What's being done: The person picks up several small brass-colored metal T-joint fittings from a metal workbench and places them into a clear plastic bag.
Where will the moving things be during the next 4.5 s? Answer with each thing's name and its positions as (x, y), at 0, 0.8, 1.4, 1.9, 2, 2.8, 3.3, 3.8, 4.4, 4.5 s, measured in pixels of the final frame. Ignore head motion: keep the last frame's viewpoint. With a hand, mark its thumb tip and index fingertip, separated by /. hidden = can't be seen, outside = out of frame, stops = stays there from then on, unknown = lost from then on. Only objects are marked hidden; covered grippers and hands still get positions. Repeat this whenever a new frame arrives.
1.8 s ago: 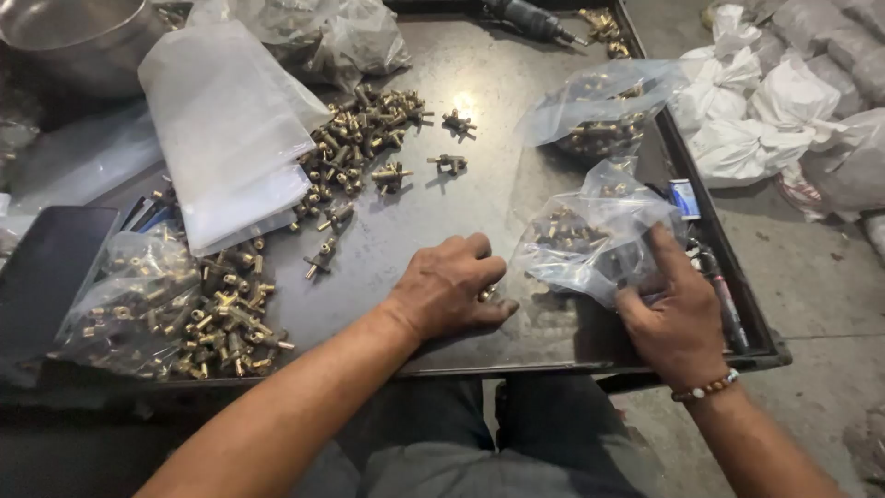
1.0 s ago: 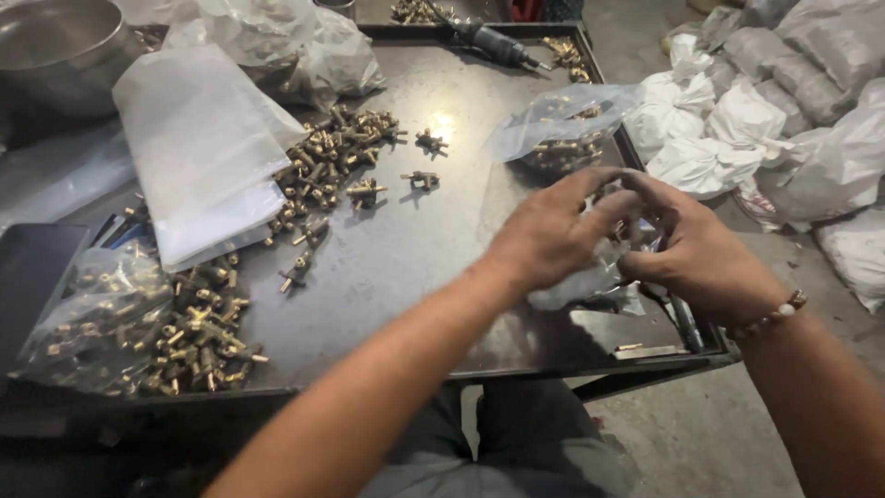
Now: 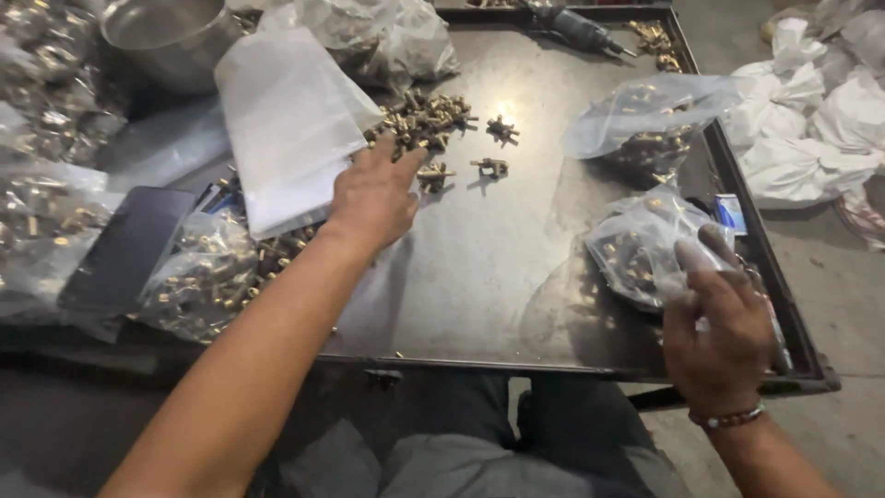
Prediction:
clear plastic bag: (653, 252) (645, 256) (642, 257) (647, 251) (647, 252) (725, 269) (708, 256) (756, 195) (678, 163) (681, 160)
handful of brass T-fittings: hidden (446, 271) (451, 273) (471, 283) (475, 282) (695, 210) hidden hidden hidden hidden
left hand: (416, 198)/(421, 154) (376, 265)/(383, 232) (419, 263)/(422, 230) (491, 337)/(486, 257) (497, 322)/(490, 260) (727, 250)/(719, 201) (653, 208)/(688, 185) (719, 20)/(685, 92) (620, 132)/(606, 119) (597, 188)/(586, 161)
right hand: (680, 289)/(685, 245) (681, 295)/(665, 260) (682, 296)/(664, 259) (682, 295)/(671, 255) (684, 290)/(675, 267) (714, 285)/(739, 172) (731, 297)/(745, 203) outside (763, 131)/(826, 75) (650, 211)/(688, 156)

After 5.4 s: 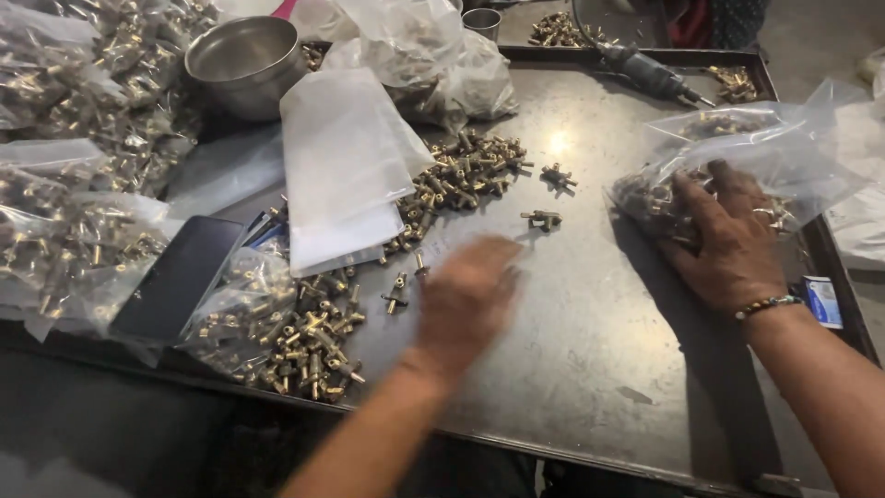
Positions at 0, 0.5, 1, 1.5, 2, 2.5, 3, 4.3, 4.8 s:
clear plastic bag: (346, 163) (345, 154) (323, 151) (470, 324) (503, 350) (604, 338) (654, 340) (659, 334) (674, 307)
left hand: (522, 266)/(522, 247) (344, 245)/(338, 243) (273, 149)/(262, 152) (521, 410)/(525, 395) outside/(548, 436) (491, 376)/(468, 321) (512, 336)/(501, 297) (547, 336)/(528, 338) (559, 349)/(552, 342)
right hand: (663, 247)/(676, 176) (662, 247)/(680, 176) (658, 267)/(675, 180) (607, 303)/(577, 295) (621, 363)/(615, 338) (656, 351)/(681, 304) (510, 353)/(547, 324) (559, 351)/(564, 342) (638, 358)/(604, 326)

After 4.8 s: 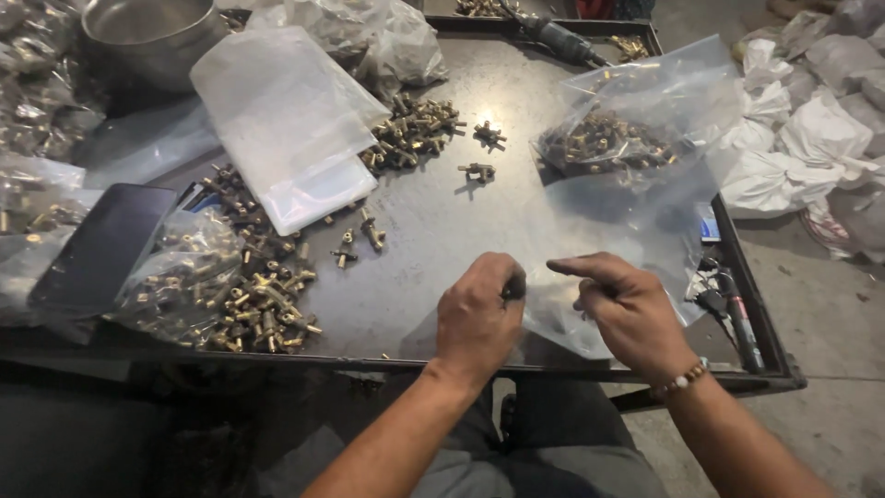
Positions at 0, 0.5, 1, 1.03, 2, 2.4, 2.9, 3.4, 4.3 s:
clear plastic bag: (608, 249) (601, 258) (599, 250) (600, 250) (664, 260) (667, 264) (654, 265) stops
handful of brass T-fittings: hidden hidden hidden hidden hidden (468, 206) (416, 237) (468, 290) (495, 304)
left hand: (518, 292)/(511, 284) (553, 274)/(559, 221) (536, 272)/(544, 237) (536, 273)/(545, 236) (514, 143)/(479, 114) (483, 208)/(486, 194) (443, 303)/(432, 217) (449, 310)/(455, 249) (431, 265)/(430, 233)
right hand: (583, 295)/(553, 271) (570, 266)/(579, 259) (634, 266)/(605, 225) (633, 271)/(612, 233) (629, 303)/(639, 261) (626, 298)/(635, 255) (615, 295)/(627, 255) (620, 293)/(628, 263) (620, 296)/(625, 268)

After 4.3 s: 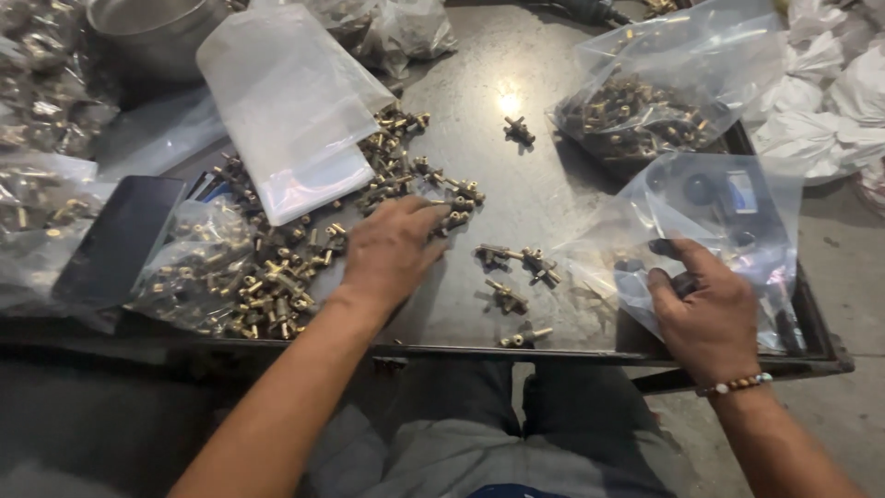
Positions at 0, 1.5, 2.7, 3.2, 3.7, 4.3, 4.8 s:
clear plastic bag: (691, 242) (701, 230) (691, 241) (655, 241) (639, 243) (646, 273) (631, 268)
handful of brass T-fittings: (514, 284) (538, 283) (536, 299) (497, 275) (490, 241) (563, 249) (566, 240)
left hand: (446, 245)/(444, 212) (554, 336)/(554, 232) (538, 328)/(545, 292) (514, 302)/(506, 264) (517, 222)/(500, 211) (572, 264)/(586, 208) (536, 232)/(547, 205)
right hand: (649, 272)/(655, 241) (655, 261)/(662, 228) (647, 268)/(657, 230) (618, 275)/(633, 212) (594, 288)/(614, 212) (595, 286)/(614, 208) (626, 276)/(631, 194)

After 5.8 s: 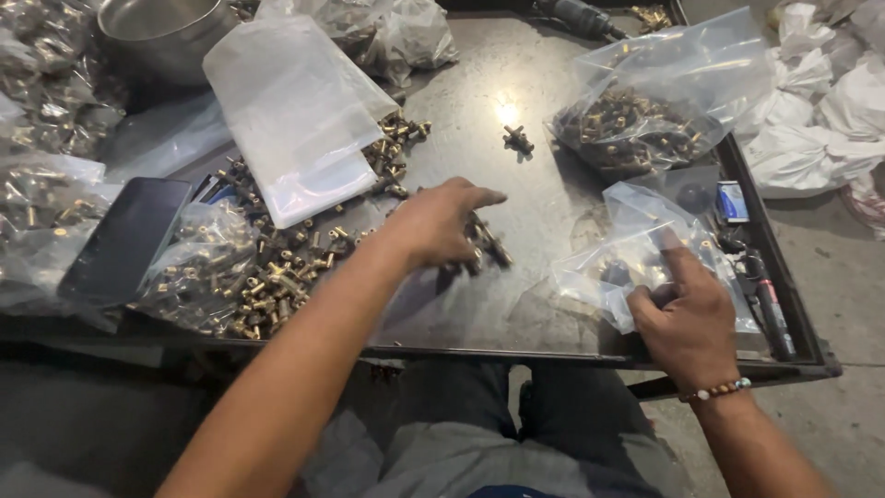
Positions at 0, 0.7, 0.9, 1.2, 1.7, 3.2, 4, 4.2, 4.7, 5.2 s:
clear plastic bag: (650, 260) (645, 258) (647, 258) (649, 258) (646, 256) (688, 233) (642, 248) stops
handful of brass T-fittings: (477, 246) (488, 266) (492, 267) (492, 267) (494, 261) hidden hidden hidden hidden hidden
handful of brass T-fittings: hidden hidden hidden hidden hidden (408, 205) (446, 210) (473, 233) (478, 236) (490, 228)
left hand: (462, 253)/(496, 201) (462, 273)/(464, 244) (456, 265)/(453, 237) (417, 235)/(416, 210) (498, 247)/(478, 205) (628, 217)/(617, 190) (414, 239)/(450, 193) (443, 265)/(463, 201) (439, 279)/(450, 249) (483, 273)/(504, 183)
right hand: (636, 289)/(657, 229) (637, 288)/(662, 229) (635, 288)/(658, 226) (637, 286)/(658, 227) (636, 285)/(659, 225) (695, 239)/(719, 150) (629, 288)/(666, 219) (627, 289)/(664, 222) (626, 291)/(667, 218) (634, 288)/(673, 218)

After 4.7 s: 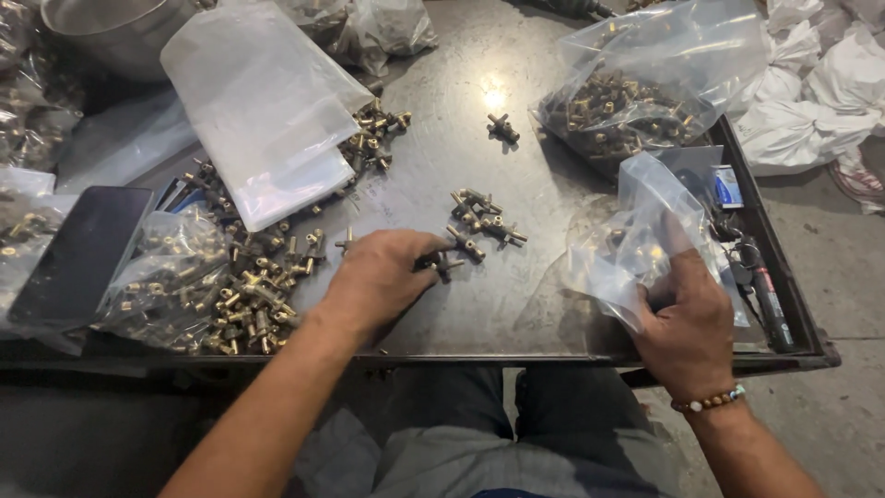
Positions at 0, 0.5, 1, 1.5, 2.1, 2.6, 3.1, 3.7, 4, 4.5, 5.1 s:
clear plastic bag: (643, 242) (648, 237) (660, 230) (641, 219) (715, 227) (644, 240) (637, 238) (640, 232) (642, 231) (644, 232) (650, 230)
handful of brass T-fittings: (473, 232) (484, 224) (506, 243) (538, 214) hidden hidden hidden hidden hidden hidden hidden
handful of brass T-fittings: hidden hidden hidden hidden hidden (296, 289) (450, 274) (479, 273) (488, 269) (506, 265) (530, 272)
small cluster of brass T-fittings: hidden hidden hidden hidden hidden hidden (409, 306) (353, 300) (324, 297) (345, 305) (345, 305)
left hand: (434, 277)/(445, 246) (480, 270)/(498, 175) (520, 256)/(520, 234) (570, 230)/(565, 196) (685, 209)/(692, 160) (327, 320)/(301, 239) (432, 321)/(411, 206) (429, 301)/(416, 249) (454, 311)/(446, 249) (531, 317)/(523, 231) (544, 302)/(530, 267)
right hand: (628, 284)/(670, 207) (636, 281)/(676, 206) (655, 275)/(696, 197) (655, 258)/(679, 166) (702, 232)/(737, 131) (629, 278)/(675, 205) (617, 281)/(663, 209) (615, 277)/(666, 203) (616, 277)/(665, 204) (614, 276)/(664, 201) (653, 274)/(671, 213)

